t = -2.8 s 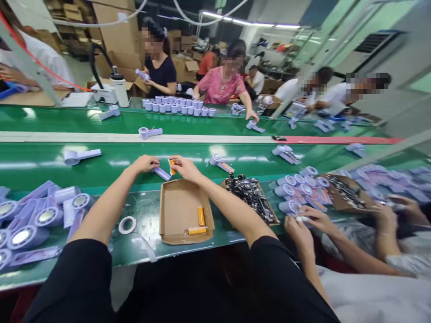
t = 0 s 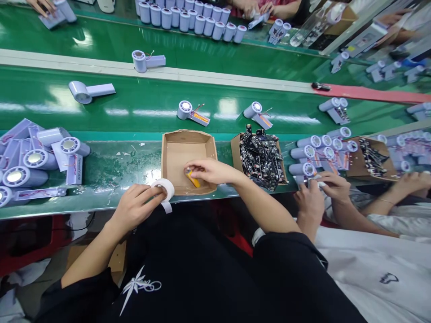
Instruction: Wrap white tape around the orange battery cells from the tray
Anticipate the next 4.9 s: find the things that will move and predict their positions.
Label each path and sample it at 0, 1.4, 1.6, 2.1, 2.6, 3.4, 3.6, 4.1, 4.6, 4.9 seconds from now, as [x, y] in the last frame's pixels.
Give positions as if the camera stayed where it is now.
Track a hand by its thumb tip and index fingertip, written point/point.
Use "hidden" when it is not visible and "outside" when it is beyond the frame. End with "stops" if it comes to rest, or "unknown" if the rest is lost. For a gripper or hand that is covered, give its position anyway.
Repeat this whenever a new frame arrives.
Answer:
white tape roll: [164, 189] [190, 182] [211, 218] [127, 174] [127, 174] [127, 174] [127, 174] hidden hidden hidden
orange battery cell: [193, 179] [214, 164] [236, 138] [237, 167] [259, 184] [167, 119] [169, 118] [167, 121] [176, 122] [182, 123]
lavender fan housing: [88, 92] [88, 92] [88, 92] [88, 92] [124, 108] [158, 121] [161, 123] [163, 119] [170, 122] [177, 125]
left hand: [157, 196]/[165, 197] [185, 188]/[197, 188] [194, 212]/[200, 212] [119, 127]/[116, 123] [131, 116]/[133, 115] [163, 118]/[159, 115] [164, 117]/[162, 117] [166, 115]/[167, 117] [174, 116]/[175, 118] [179, 117]/[180, 118]
right hand: [189, 178]/[182, 174] [206, 165]/[214, 148] [230, 143]/[240, 126] [232, 168]/[247, 158] [253, 184]/[261, 175] [167, 125]/[161, 114] [171, 128]/[163, 119] [169, 131]/[165, 124] [178, 125]/[176, 125] [188, 124]/[184, 124]

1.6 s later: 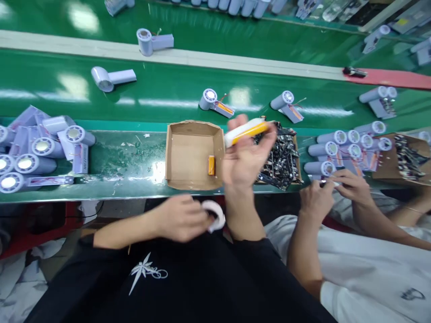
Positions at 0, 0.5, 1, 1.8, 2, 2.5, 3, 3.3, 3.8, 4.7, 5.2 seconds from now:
white tape roll: [213, 216] [130, 166] [130, 166] [130, 166] [130, 166] hidden hidden hidden hidden [129, 163] [153, 180]
orange battery cell: [247, 132] [245, 163] [268, 182] [173, 109] [174, 109] [173, 111] [182, 113] [188, 114] [198, 115] [206, 113] [236, 115]
lavender fan housing: [109, 78] [109, 78] [132, 98] [165, 112] [168, 114] [170, 109] [178, 113] [186, 117] [189, 113] [196, 111] [225, 111]
left hand: [196, 208]/[202, 209] [122, 118]/[119, 113] [135, 106]/[137, 105] [168, 108]/[164, 105] [169, 107]/[167, 107] [171, 105]/[173, 107] [180, 106]/[181, 109] [185, 107]/[186, 108] [189, 105]/[189, 105] [129, 172]/[136, 168] [148, 189]/[154, 187]
right hand: [240, 137]/[253, 117] [240, 165]/[258, 154] [262, 182]/[271, 173] [172, 116]/[166, 104] [176, 119]/[169, 109] [174, 122]/[170, 115] [183, 117]/[182, 117] [194, 115]/[191, 115] [202, 105]/[197, 104] [205, 116]/[211, 115] [176, 231]/[187, 230]

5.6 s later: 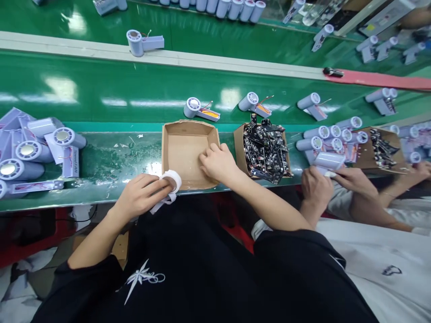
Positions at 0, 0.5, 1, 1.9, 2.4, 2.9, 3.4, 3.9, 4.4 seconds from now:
white tape roll: [171, 181] [176, 189] [178, 181] [124, 175] stops
orange battery cell: [200, 167] [190, 172] [192, 177] [226, 153] [229, 170] [225, 168] [230, 169] [224, 131] [186, 90]
lavender fan housing: [69, 147] [69, 147] [69, 147] [69, 147] [88, 150] [125, 124] [161, 99] [164, 102] [174, 107]
left hand: [161, 188]/[172, 189] [168, 195]/[176, 195] [167, 189]/[177, 191] [86, 179]/[76, 174] [85, 151]/[89, 148] unknown
right hand: [201, 165]/[203, 159] [201, 181]/[193, 184] [191, 191]/[182, 171] [219, 157]/[236, 145] [226, 172]/[237, 160] [231, 170]/[233, 156] [235, 171]/[239, 159] [219, 134]/[228, 118] [181, 97]/[178, 86]

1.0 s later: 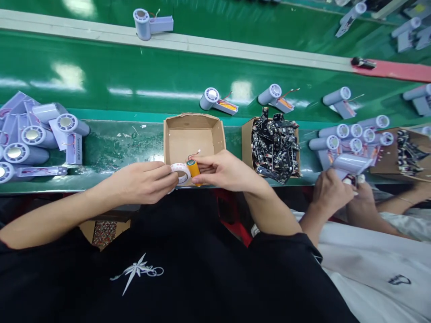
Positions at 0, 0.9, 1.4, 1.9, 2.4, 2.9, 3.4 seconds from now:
white tape roll: [180, 174] [127, 165] stops
orange battery cell: [195, 171] [233, 149] [234, 167] [229, 164] [234, 165] [232, 124] [195, 79]
lavender fan housing: [72, 134] [72, 134] [92, 138] [130, 113] [169, 87] [171, 91] [180, 97]
left hand: [168, 182]/[178, 185] [91, 167]/[81, 162] [89, 139]/[94, 136] unknown
right hand: [193, 185]/[184, 165] [225, 152]/[244, 141] [231, 169]/[244, 156] [236, 167]/[240, 153] [241, 168]/[246, 156] [227, 127]/[238, 111] [189, 87]/[186, 74]

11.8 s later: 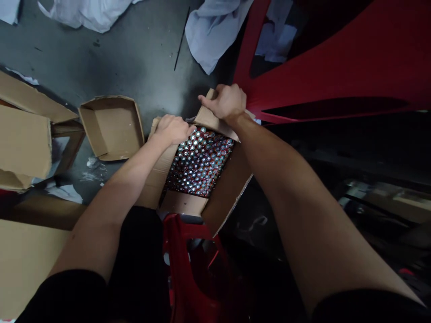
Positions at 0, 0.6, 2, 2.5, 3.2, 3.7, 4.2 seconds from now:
cardboard carton of battery cells: [199, 163] [201, 162] [202, 156] [200, 163] [195, 168] [195, 170] [193, 171]
torn cardboard flap piece: hidden hidden hidden hidden hidden [184, 112] [150, 127]
left hand: [196, 127]/[183, 131] [204, 123]/[192, 125] [167, 133]/[160, 121] [159, 184]/[143, 169] [174, 157]/[158, 125] [176, 151]/[175, 150] unknown
right hand: [202, 95]/[216, 97] [207, 90]/[221, 86] [174, 198]/[177, 183] [173, 224]/[170, 216] [169, 219]/[170, 212] [173, 104]/[173, 119] [140, 104]/[150, 124]

